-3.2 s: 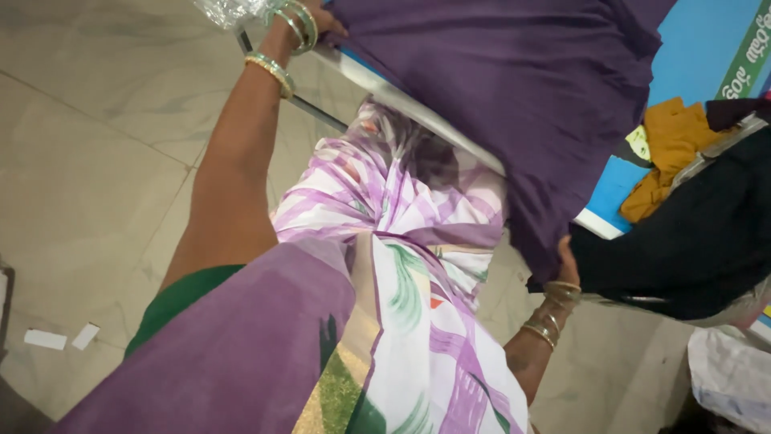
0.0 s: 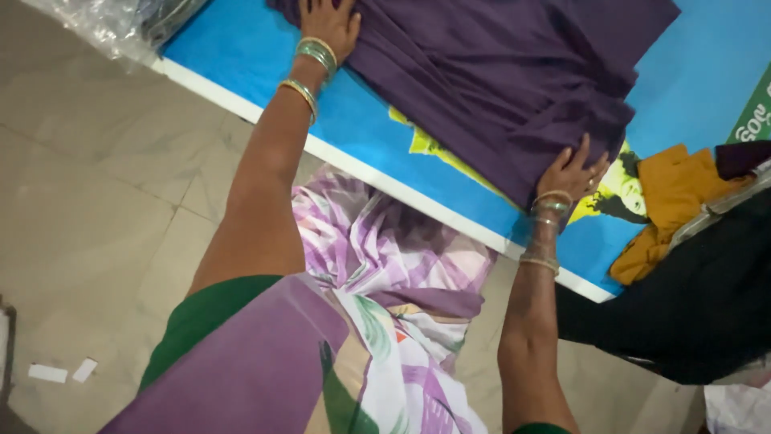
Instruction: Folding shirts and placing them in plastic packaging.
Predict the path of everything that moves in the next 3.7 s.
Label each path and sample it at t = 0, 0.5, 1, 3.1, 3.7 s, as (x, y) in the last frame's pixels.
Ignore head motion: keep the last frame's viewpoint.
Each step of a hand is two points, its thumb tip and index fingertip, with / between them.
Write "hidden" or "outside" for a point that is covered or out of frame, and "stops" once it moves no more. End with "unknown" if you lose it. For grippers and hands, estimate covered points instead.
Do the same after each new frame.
dark purple T-shirt: (494, 66) (539, 55) (544, 52) (487, 85) (472, 86)
right hand: (567, 150)/(590, 135) (617, 113)/(646, 106) (689, 133)/(707, 121) (520, 181)/(542, 164) (543, 194)/(570, 183)

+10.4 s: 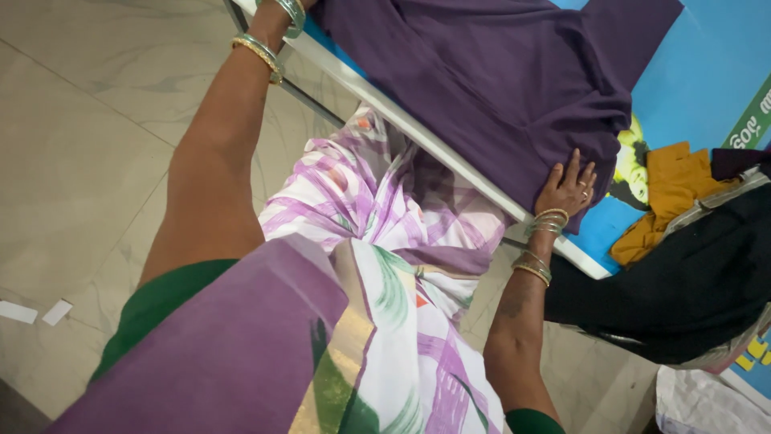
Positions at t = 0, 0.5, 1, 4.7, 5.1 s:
dark purple T-shirt: (500, 78) (496, 80) (499, 91) (478, 85) (442, 83)
right hand: (558, 163)/(579, 148) (558, 163)/(580, 149) (563, 170)/(583, 159) (530, 94)/(562, 73) (449, 131)/(470, 106)

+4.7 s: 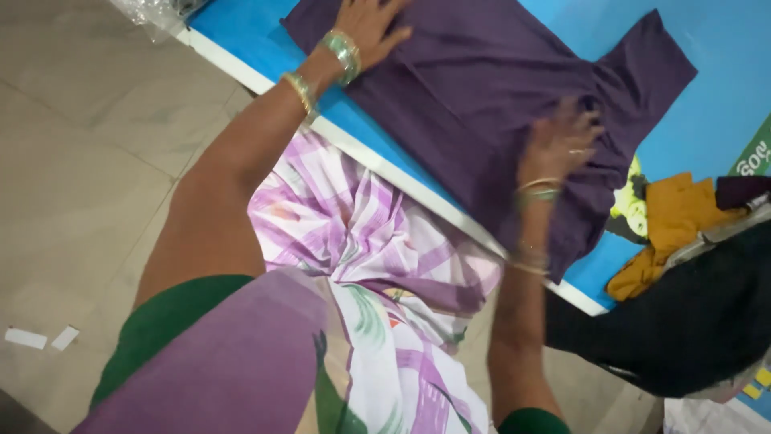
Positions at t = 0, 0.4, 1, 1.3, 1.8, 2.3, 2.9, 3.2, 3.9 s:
dark purple T-shirt: (488, 108) (453, 110) (450, 118) (428, 121) (434, 115) (435, 112) (439, 114) (450, 119) (455, 128)
right hand: (541, 121)/(572, 101) (462, 156)/(481, 133) (563, 213)/(583, 208) (571, 215)/(580, 213) (595, 196)/(596, 201) (609, 199)/(613, 195) (550, 257)/(551, 248) (563, 236)/(566, 234) (545, 255)/(555, 254)

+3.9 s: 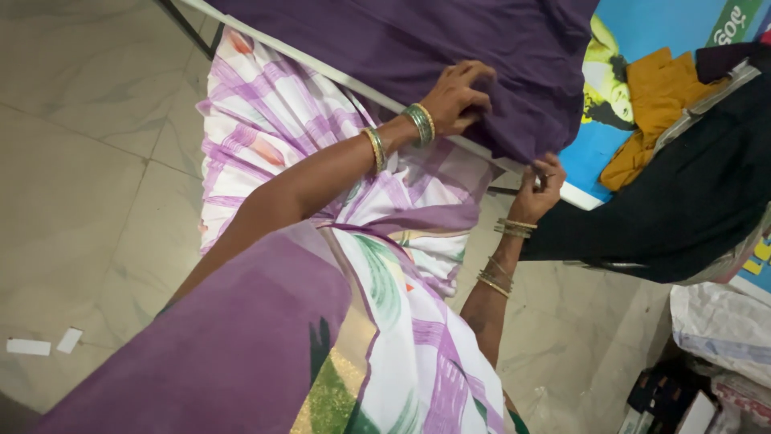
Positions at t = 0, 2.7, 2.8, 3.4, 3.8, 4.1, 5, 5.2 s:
dark purple T-shirt: (416, 46) (386, 29) (393, 37) (392, 34) (391, 42) stops
left hand: (477, 116)/(488, 109) outside outside unknown
right hand: (526, 164)/(535, 161) outside outside (640, 40)/(637, 16) (583, 129)/(576, 105) (578, 138)/(574, 120) (594, 85)/(606, 69) (591, 83)/(591, 71)

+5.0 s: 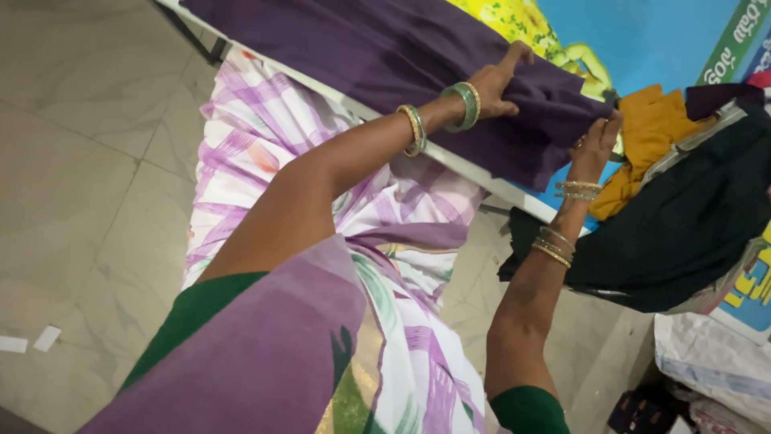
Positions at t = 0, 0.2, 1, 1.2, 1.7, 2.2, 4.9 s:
dark purple T-shirt: (404, 63) (407, 61) (399, 62) (399, 62) (399, 63) (401, 63) (439, 77)
left hand: (518, 113)/(529, 63) (522, 112)/(524, 62) (496, 128)/(521, 117) (494, 136)/(513, 123) (487, 133)/(505, 130) (499, 122)/(509, 106) unknown
right hand: (601, 118)/(612, 104) (600, 117)/(599, 106) (537, 157)/(552, 146) (541, 150)/(561, 144) (522, 154)/(541, 152) (532, 167)/(551, 156) (524, 106)/(551, 87)

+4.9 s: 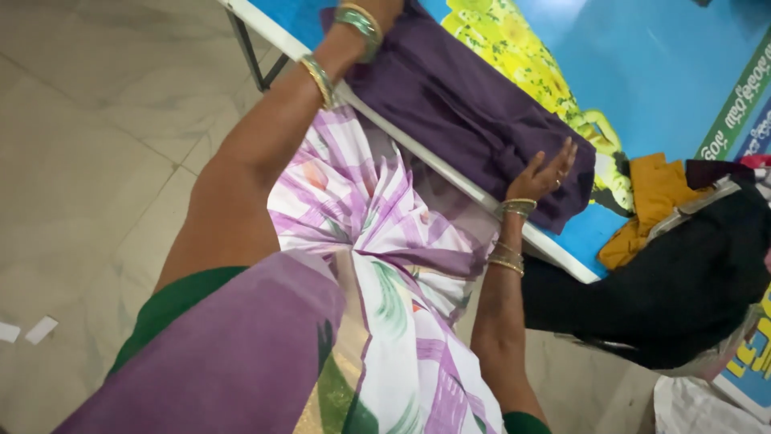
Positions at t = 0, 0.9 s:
dark purple T-shirt: (464, 115) (501, 126)
right hand: (542, 150)/(569, 135) (520, 120)/(537, 110)

